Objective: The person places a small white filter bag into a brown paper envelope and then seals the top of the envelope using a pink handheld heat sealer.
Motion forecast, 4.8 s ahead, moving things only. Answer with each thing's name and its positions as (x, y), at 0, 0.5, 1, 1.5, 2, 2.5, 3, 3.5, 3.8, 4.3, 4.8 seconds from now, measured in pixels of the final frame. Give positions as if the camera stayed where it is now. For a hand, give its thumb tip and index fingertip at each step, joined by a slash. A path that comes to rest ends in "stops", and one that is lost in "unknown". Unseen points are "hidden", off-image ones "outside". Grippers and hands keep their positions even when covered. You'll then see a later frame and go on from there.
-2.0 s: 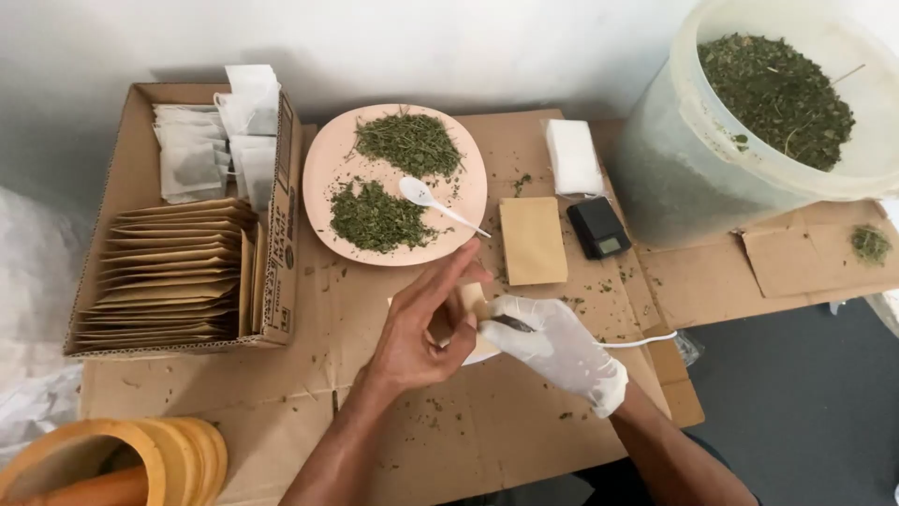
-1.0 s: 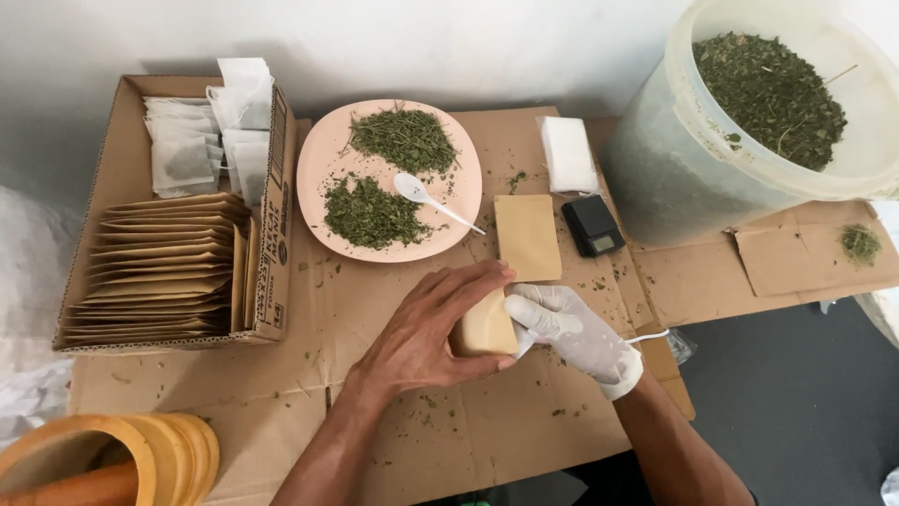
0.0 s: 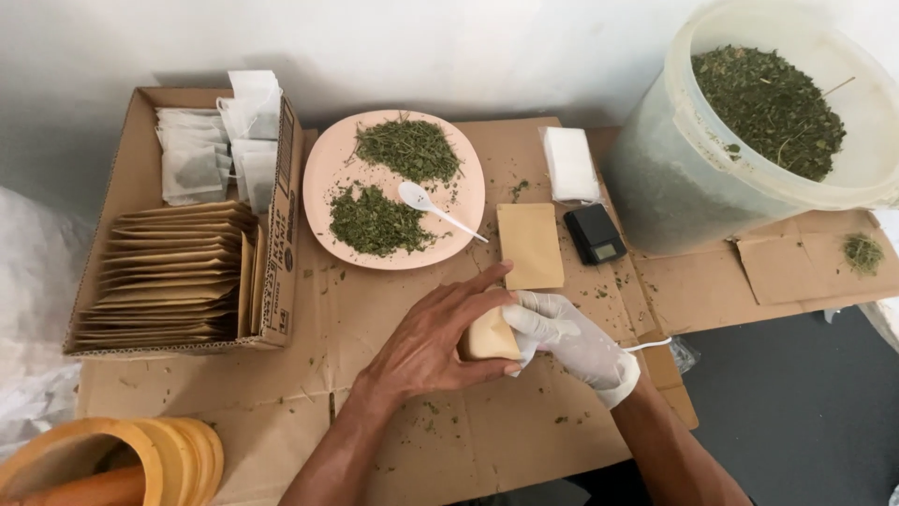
brown paper envelope: (489, 335) (485, 330) (486, 330) (492, 343) (490, 336) (494, 342) (496, 331) (498, 340) stops
left hand: (518, 371)/(518, 294) (518, 367)/(510, 293) (514, 359)/(516, 281) (510, 378)/(521, 277) (482, 364)/(521, 283) (489, 371)/(524, 294) (483, 366)/(513, 285) (484, 366)/(508, 286) (468, 364)/(507, 273) (468, 372)/(519, 274) (497, 395)/(502, 273)
right hand: (505, 310)/(498, 325) (503, 310)/(493, 337) (511, 310)/(492, 319) (491, 327)/(473, 321) (500, 333)/(509, 322) (494, 337)/(481, 332) (501, 338)/(489, 326) (507, 344)/(491, 318) (497, 345)/(483, 315) (498, 315)/(491, 295) (502, 296)/(496, 286)

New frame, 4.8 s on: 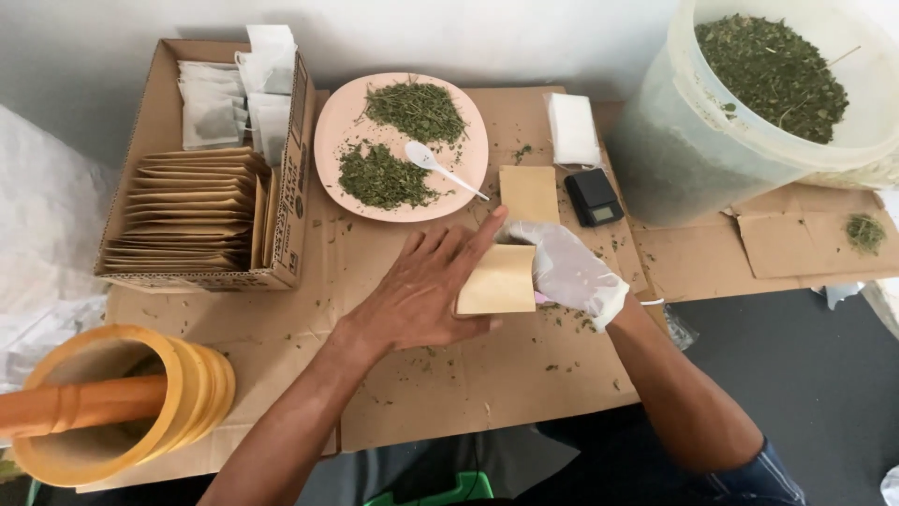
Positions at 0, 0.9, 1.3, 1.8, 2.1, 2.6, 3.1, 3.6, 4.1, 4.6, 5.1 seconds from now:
brown paper envelope: (497, 280) (458, 260) (462, 271) (463, 292) (469, 283) (470, 265) (476, 257) (471, 263) (472, 247) (469, 210) (486, 232)
white filter bag: hidden (537, 223) (525, 248) (511, 277) (503, 293) (503, 292) (502, 290) stops
left hand: (492, 329)/(501, 212) (485, 298)/(449, 221) (473, 305)/(453, 235) (481, 307)/(479, 254) (478, 315)/(482, 264) (476, 290)/(471, 254) (489, 287)/(492, 226) (486, 278)/(491, 214) (486, 265)/(477, 209) (496, 244)/(470, 259) (478, 246)/(465, 255)
right hand: (501, 237)/(496, 233) (532, 220)/(536, 202) (472, 277)/(479, 262) (465, 286)/(483, 289) (459, 263)/(484, 290) (481, 265)/(497, 265) (476, 252)/(498, 273) (478, 252)/(478, 265) (479, 262)/(478, 252) (497, 242)/(499, 239) (504, 235)/(504, 234)

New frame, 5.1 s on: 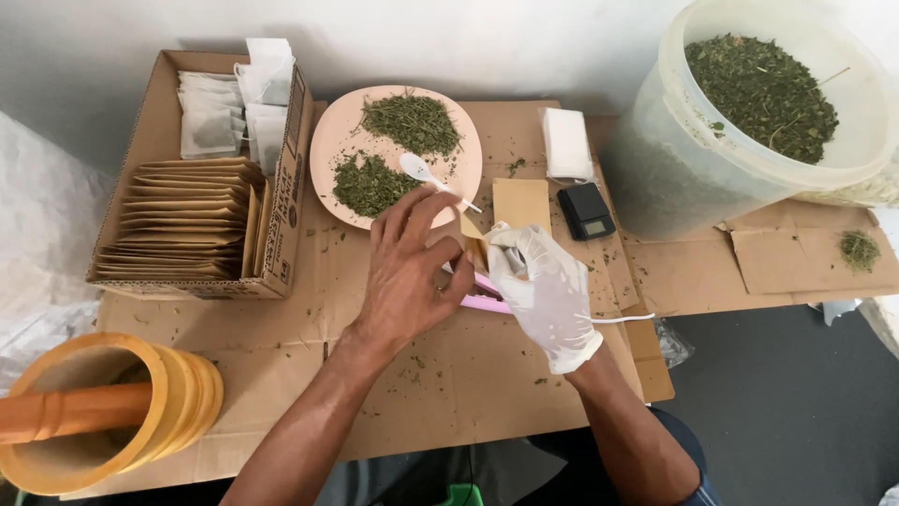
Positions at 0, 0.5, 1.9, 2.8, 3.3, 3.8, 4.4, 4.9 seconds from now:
brown paper envelope: (473, 245) (483, 270) (483, 275) (467, 283) (469, 290) (469, 289) (466, 286) (462, 283)
white filter bag: (484, 298) (486, 296) hidden (514, 253) (511, 264) (506, 261) (499, 256) (493, 252)
left hand: (465, 258)/(452, 267) (470, 259)/(459, 256) (493, 287)/(477, 264) (486, 302)/(477, 262) (482, 311)/(486, 266) (484, 308)/(488, 251) (488, 300)/(484, 239) (481, 297)/(479, 232)
right hand: (491, 248)/(491, 247) (485, 257)/(489, 249) (491, 254)/(497, 251) (527, 236)/(537, 227) (495, 250)/(502, 234) (491, 255)/(504, 232) (475, 267)/(490, 236) (466, 268)/(492, 209)

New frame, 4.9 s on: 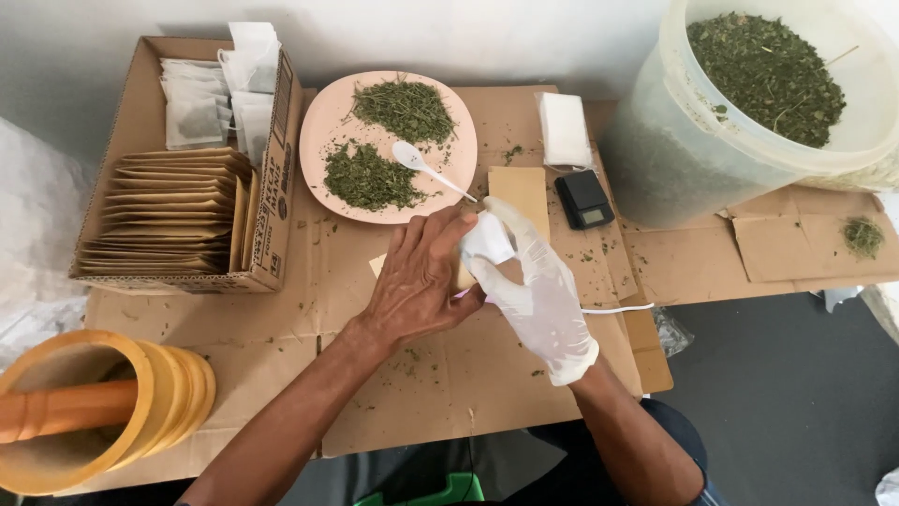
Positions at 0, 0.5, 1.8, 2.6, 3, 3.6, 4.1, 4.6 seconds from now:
brown paper envelope: (455, 274) (436, 265) (413, 261) (406, 264) (409, 265) (408, 267) (406, 266) (450, 258)
white filter bag: (486, 242) (479, 239) (455, 272) (454, 276) (456, 275) (463, 277) (467, 269) (473, 257)
left hand: (476, 287)/(472, 221) (475, 268)/(464, 211) (474, 272)/(467, 228) (461, 281)/(457, 239) (469, 277)/(457, 238) (463, 281)/(480, 234) (466, 320)/(490, 232) (451, 285)/(468, 221)
right hand: (458, 259)/(485, 197) (472, 263)/(497, 205) (436, 298)/(432, 268) (441, 279)/(447, 272) (447, 283)/(453, 277) (441, 292)/(430, 260) (438, 289)/(440, 269) (437, 279)/(441, 255)

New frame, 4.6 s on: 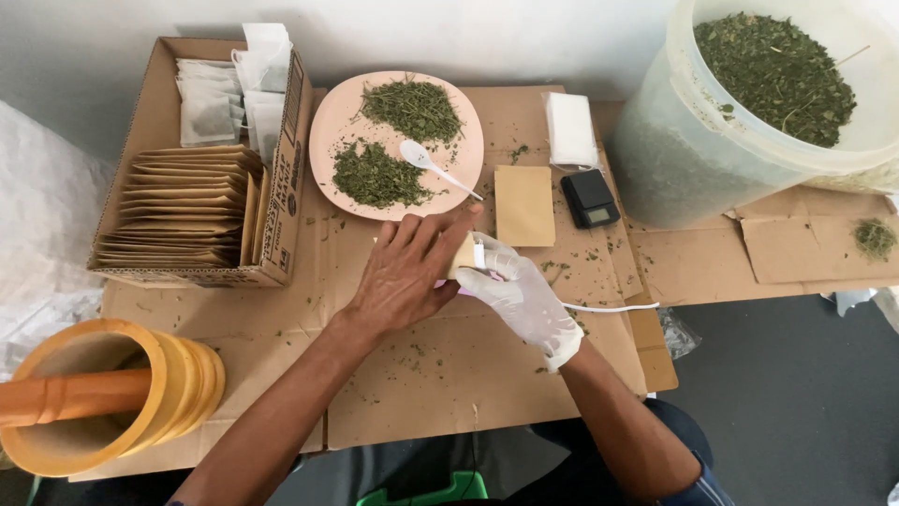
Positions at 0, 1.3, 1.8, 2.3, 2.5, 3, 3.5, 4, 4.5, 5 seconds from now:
brown paper envelope: (455, 256) (457, 279) (466, 300) (479, 301) (479, 309) (450, 313) (438, 302) stops
white filter bag: (478, 254) (485, 248) (505, 277) (515, 266) (513, 269) (487, 264) (463, 254) (454, 253) (459, 255) (456, 245)
pink handheld heat sealer: (478, 288) (478, 288) (478, 288) (478, 288) (478, 288) (478, 288) (499, 283) (573, 265) (505, 271) (493, 264)
left hand: (456, 282)/(473, 219) (471, 291)/(473, 265) (476, 309)/(477, 300) (487, 314)/(495, 241) (489, 307)/(513, 229) (461, 313)/(490, 227) (445, 306)/(461, 218) (440, 304)/(441, 214) (443, 312)/(450, 224) (448, 310)/(445, 216)
right hand: (442, 276)/(446, 252) (488, 253)/(487, 245) (493, 249)/(490, 251) (508, 229)/(504, 224) (504, 229)/(497, 227) (538, 255)/(522, 244) (500, 318)/(511, 266) (599, 315)/(599, 250) (536, 297)/(526, 272) (520, 290)/(513, 272)

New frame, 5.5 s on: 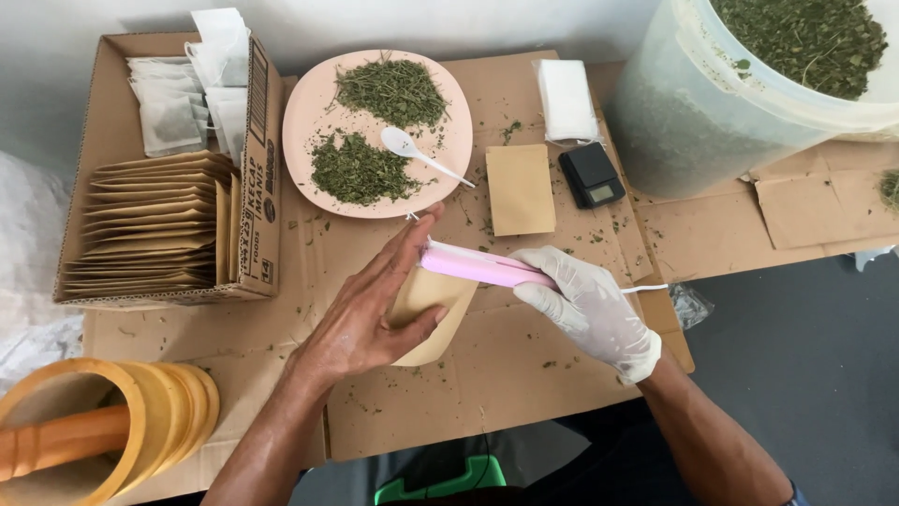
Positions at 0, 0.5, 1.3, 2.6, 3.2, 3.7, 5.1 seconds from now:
brown paper envelope: (430, 311) (431, 302) (428, 304) (427, 310) (418, 307) (413, 318) (451, 246)
white filter bag: (447, 249) (446, 249) (444, 252) (452, 267) (445, 276) (453, 276) (478, 244)
left hand: (443, 308)/(426, 216) (443, 301)/(429, 214) (440, 301)/(424, 214) (444, 309)/(429, 225) (433, 305)/(413, 222) (438, 318)/(428, 219) (435, 246)/(461, 209)
right hand: (521, 289)/(515, 262) (521, 288)/(514, 265) (517, 290)/(508, 267) (465, 292)/(460, 245) (448, 281)/(432, 271) (448, 298)/(474, 304) (454, 269)/(451, 244)

